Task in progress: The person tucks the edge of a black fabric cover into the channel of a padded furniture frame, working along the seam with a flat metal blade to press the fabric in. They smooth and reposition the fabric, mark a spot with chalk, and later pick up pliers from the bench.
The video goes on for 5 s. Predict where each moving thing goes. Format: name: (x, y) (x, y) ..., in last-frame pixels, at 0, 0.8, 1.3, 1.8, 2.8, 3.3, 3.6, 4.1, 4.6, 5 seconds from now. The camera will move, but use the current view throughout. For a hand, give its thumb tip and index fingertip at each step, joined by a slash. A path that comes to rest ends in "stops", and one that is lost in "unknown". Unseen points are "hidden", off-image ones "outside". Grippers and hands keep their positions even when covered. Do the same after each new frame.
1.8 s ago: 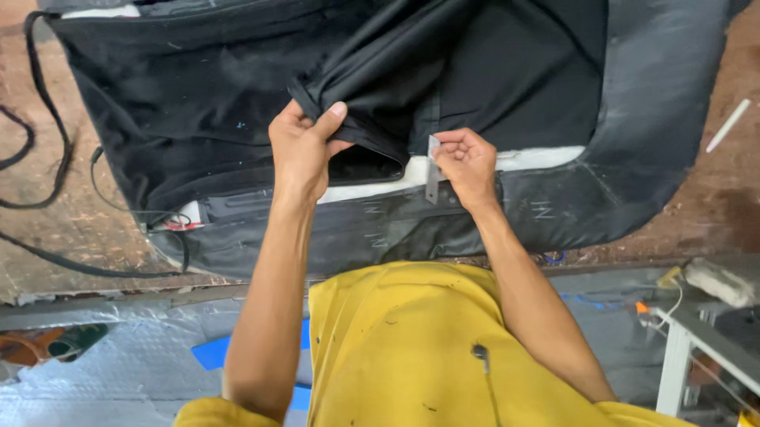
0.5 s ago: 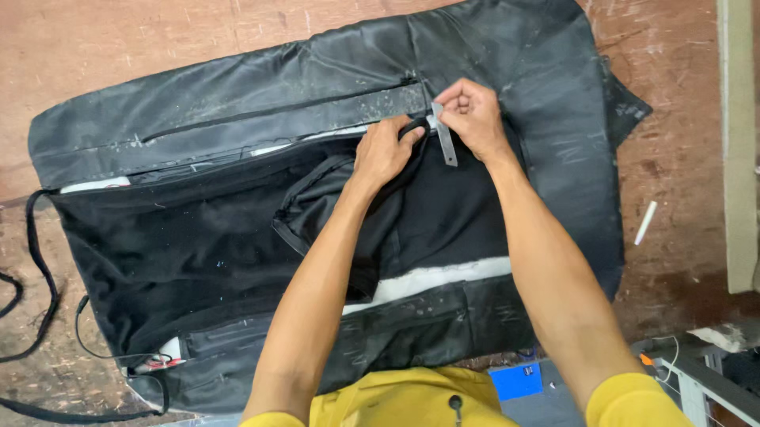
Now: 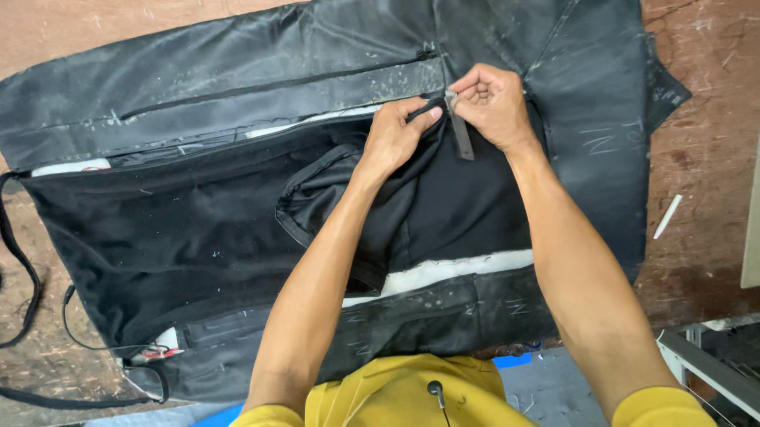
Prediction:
flat metal blade: (460, 127) (444, 131) (440, 126) (421, 134) (380, 131) (371, 146) (374, 149) (352, 148) (373, 131) (488, 267)
black fabric panel: (332, 208) (332, 205) (331, 206) (330, 215) (290, 218) (304, 225) (278, 223) (276, 228) (255, 224) (253, 221)
left hand: (432, 113)/(428, 114) (405, 124)/(403, 126) (350, 133)/(353, 135) (356, 135)/(361, 137) (303, 165)/(273, 132) (347, 133)/(339, 133) (297, 147)/(294, 150) (305, 149)/(300, 145) (237, 159)/(223, 149) (362, 283)/(359, 265)
right hand: (448, 96)/(450, 88) (430, 105)/(433, 94) (432, 101)/(431, 85) (411, 112)/(412, 100) (371, 107)/(369, 95) (362, 125)/(361, 114) (364, 127)/(360, 115) (342, 129)/(342, 119) (369, 105)/(366, 94) (494, 248)/(491, 236)

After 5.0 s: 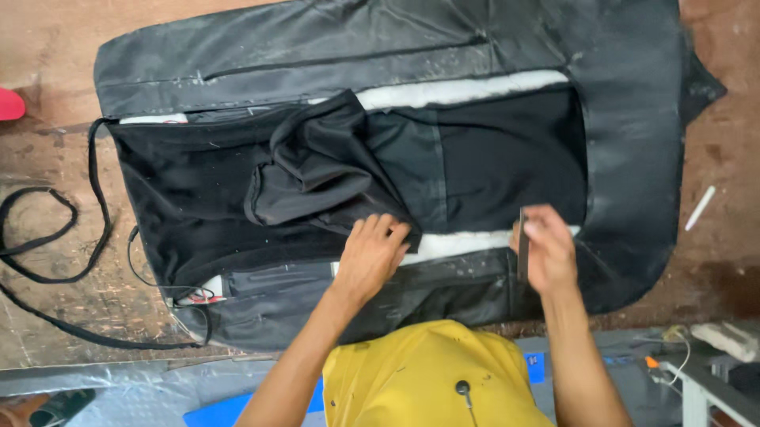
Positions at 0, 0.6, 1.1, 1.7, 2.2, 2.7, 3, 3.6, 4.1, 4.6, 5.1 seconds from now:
flat metal blade: (522, 246) (501, 277) (500, 276) (504, 273) (506, 270) (507, 273) (511, 269) (518, 267) stops
black fabric panel: (315, 178) (323, 183) (323, 200) (323, 199) (319, 207) stops
left hand: (404, 245)/(404, 229) (379, 238)/(380, 224) (379, 265)/(387, 249) (382, 269)/(384, 251) (449, 198)/(436, 184) (426, 189)/(424, 181) (431, 212)/(428, 200) (411, 240)/(408, 224) stops
right hand: (530, 227)/(528, 216) (507, 261)/(505, 252) (506, 257)/(505, 249) (510, 255)/(507, 246) (511, 253)/(507, 246) (514, 253)/(509, 246) (516, 252)/(512, 244) (523, 252)/(517, 243) stops

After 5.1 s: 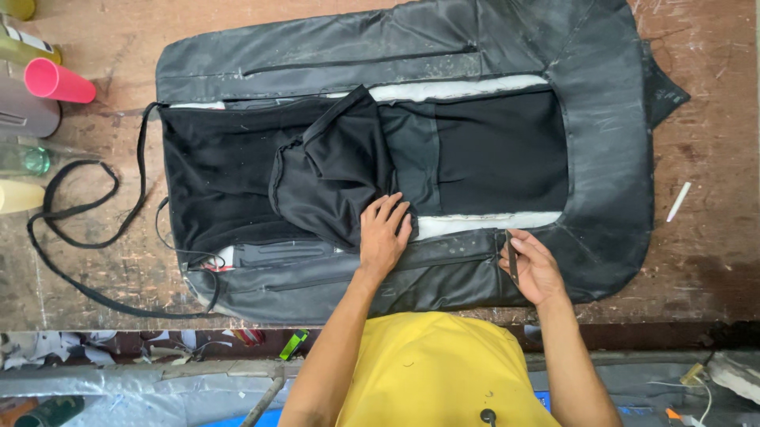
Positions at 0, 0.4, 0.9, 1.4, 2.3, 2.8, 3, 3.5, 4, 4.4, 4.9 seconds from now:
flat metal blade: (512, 259) (512, 258) (512, 258) (512, 256) (513, 256) (516, 254) (515, 253) (515, 253) (516, 252) (515, 253) (464, 250)
left hand: (409, 219)/(406, 203) (408, 220)/(406, 203) (408, 220)/(407, 204) (408, 219)/(407, 203) (410, 219)/(408, 203) (410, 217)/(408, 202) (410, 217)/(408, 201) (410, 217)/(409, 201) (411, 217)/(409, 201) (392, 227)/(387, 215) (399, 220)/(397, 229)
right hand: (516, 242)/(511, 234) (517, 242)/(512, 232) (516, 242)/(511, 232) (517, 241)/(512, 232) (519, 241)/(514, 231) (519, 238)/(515, 230) (520, 238)/(514, 230) (519, 238)/(514, 229) (521, 238)/(516, 229) (521, 238)/(515, 229) (470, 232)/(469, 222)

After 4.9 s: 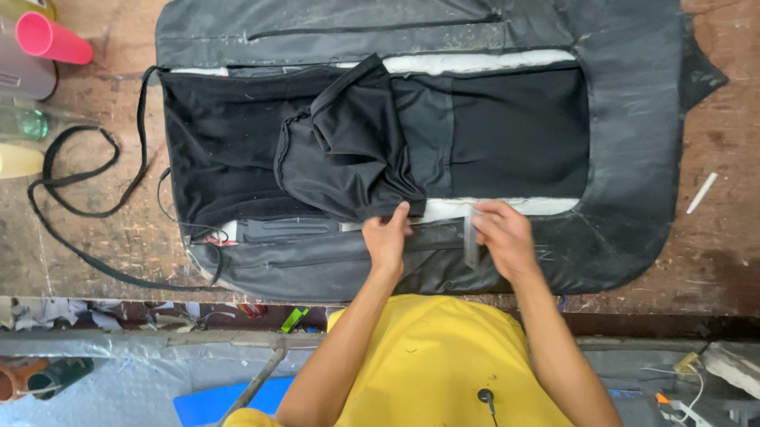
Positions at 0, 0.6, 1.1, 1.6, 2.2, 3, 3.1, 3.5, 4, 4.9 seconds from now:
flat metal blade: (470, 237) (435, 217) (427, 218) (417, 214) (414, 220) (397, 213) (398, 222) (393, 207) (391, 218) (383, 208)
black fabric panel: (336, 147) (336, 144) (339, 146) (338, 145) (334, 143) (332, 144) (331, 143) (331, 143) (330, 142) (316, 142)
left hand: (405, 204)/(402, 213) (415, 192)/(406, 197) (381, 190)/(371, 192) (384, 192)/(374, 193) (348, 182)/(336, 185) (345, 183)/(332, 180) (333, 181)/(318, 174) (325, 180)/(312, 175) (313, 175)/(298, 167) (271, 164)/(256, 159)
right hand: (478, 219)/(477, 209) (435, 200)/(436, 191) (429, 200)/(429, 190) (420, 198)/(420, 189) (413, 203)/(413, 193) (397, 199)/(398, 190) (395, 202)/(395, 192) (395, 191)/(395, 182) (387, 197)/(388, 189) (381, 193)/(381, 183)

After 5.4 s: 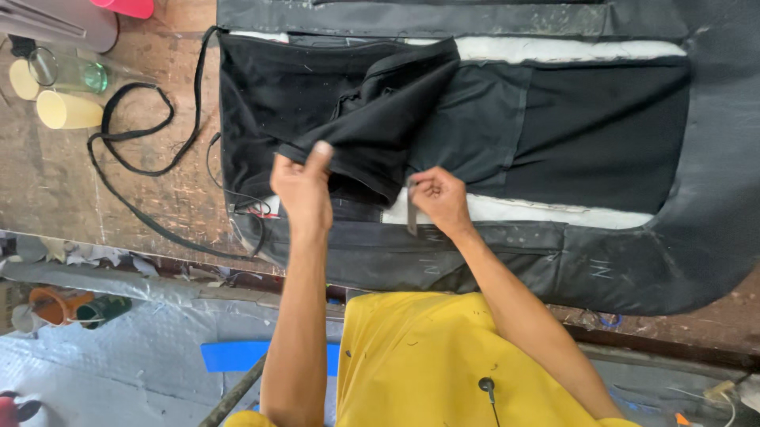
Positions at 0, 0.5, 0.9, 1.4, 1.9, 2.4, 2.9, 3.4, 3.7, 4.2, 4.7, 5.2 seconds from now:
flat metal blade: (412, 208) (406, 200) (404, 200) (411, 202) (433, 198) (493, 96) (492, 99) (467, 104) (466, 94) (443, 103) (438, 97) (430, 94)
black fabric panel: (362, 122) (359, 119) (356, 114) (339, 106) (341, 118) (357, 132) (377, 129) (377, 132) (371, 129) (368, 127) (348, 117) (347, 101)
left hand: (321, 145)/(304, 136) (316, 138)/(299, 130) (305, 122)/(289, 115) (287, 93)/(269, 92) (439, 64)/(424, 43) (470, 67)/(468, 63) (429, 59)/(437, 60) (425, 69)/(436, 67) (394, 63)/(405, 54) (384, 66)/(399, 63) (339, 55)/(353, 41) (372, 49)/(354, 15)
right hand: (412, 189)/(413, 177) (407, 186)/(409, 176) (408, 183)/(409, 174) (412, 186)/(411, 174) (437, 176)/(437, 166) (494, 69)/(499, 58) (494, 72)/(498, 61) (467, 80)/(471, 69) (469, 72)/(473, 58) (443, 80)/(446, 68) (439, 75)/(444, 62) (436, 72)/(440, 59)

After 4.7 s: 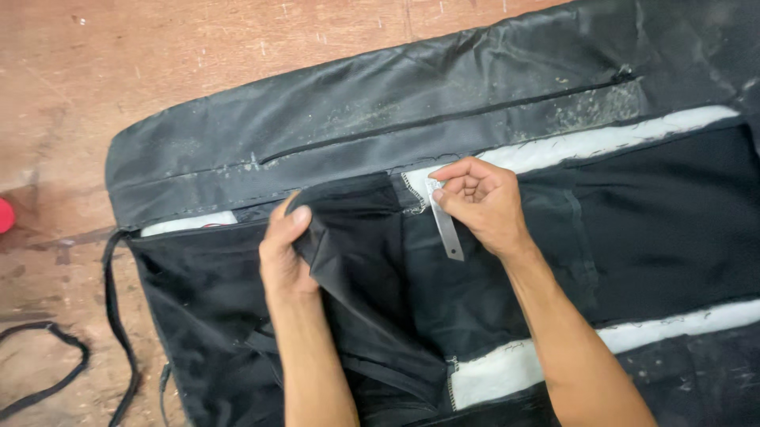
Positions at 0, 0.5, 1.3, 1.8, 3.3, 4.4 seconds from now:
flat metal blade: (445, 221) (435, 222) (454, 241) (420, 247) (398, 252) (492, 366)
black fabric panel: (344, 291) (350, 294) (345, 318) (352, 315) (308, 311) (310, 290)
left hand: (308, 218)/(317, 189) (364, 216)/(319, 174) (375, 244)/(365, 207) (374, 235)/(376, 234) (304, 271)/(306, 278) (445, 390)/(436, 352)
right hand: (437, 195)/(436, 178) (435, 194)/(433, 178) (454, 216)/(454, 200) (412, 223)/(412, 209) (389, 232)/(386, 213) (483, 339)/(483, 320)

